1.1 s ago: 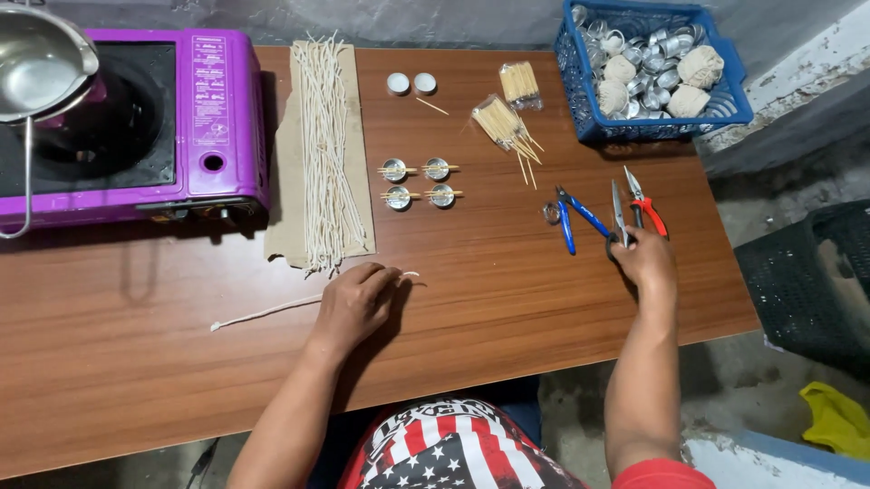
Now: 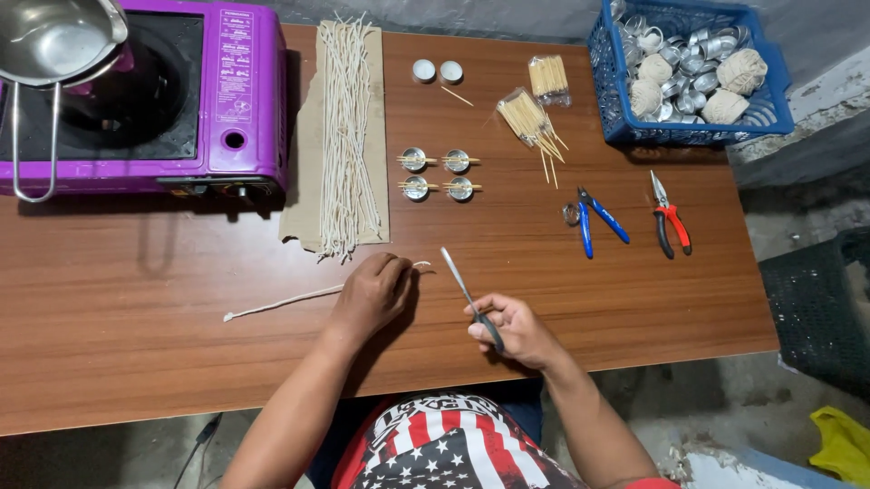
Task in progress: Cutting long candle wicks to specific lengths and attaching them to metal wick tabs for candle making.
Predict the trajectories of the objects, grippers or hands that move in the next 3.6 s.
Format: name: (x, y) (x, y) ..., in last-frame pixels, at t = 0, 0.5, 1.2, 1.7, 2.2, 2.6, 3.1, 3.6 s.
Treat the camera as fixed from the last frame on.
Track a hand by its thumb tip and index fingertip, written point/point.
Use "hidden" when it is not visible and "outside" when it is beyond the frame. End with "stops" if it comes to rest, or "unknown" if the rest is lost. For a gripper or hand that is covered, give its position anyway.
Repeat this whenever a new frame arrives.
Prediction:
dark-handled scissors: (472, 303) (447, 314) (433, 304) (427, 300) (426, 300) (427, 302) (430, 307) (578, 230)
long white candle wick: (326, 291) (330, 293) (331, 296) (327, 295) (326, 295) (326, 295) (319, 292) (299, 281)
left hand: (411, 272)/(411, 269) (413, 278)/(412, 274) (415, 284)/(413, 279) (413, 280)/(413, 274) (411, 282)/(410, 278) (411, 283)/(411, 279) (404, 279)/(404, 275) (390, 279)/(391, 278)
right hand: (468, 331)/(466, 312) (443, 336)/(440, 329) (423, 325)/(423, 315) (417, 321)/(418, 313) (418, 321)/(418, 316) (419, 324)/(420, 319) (423, 327)/(425, 319) (566, 265)/(579, 233)

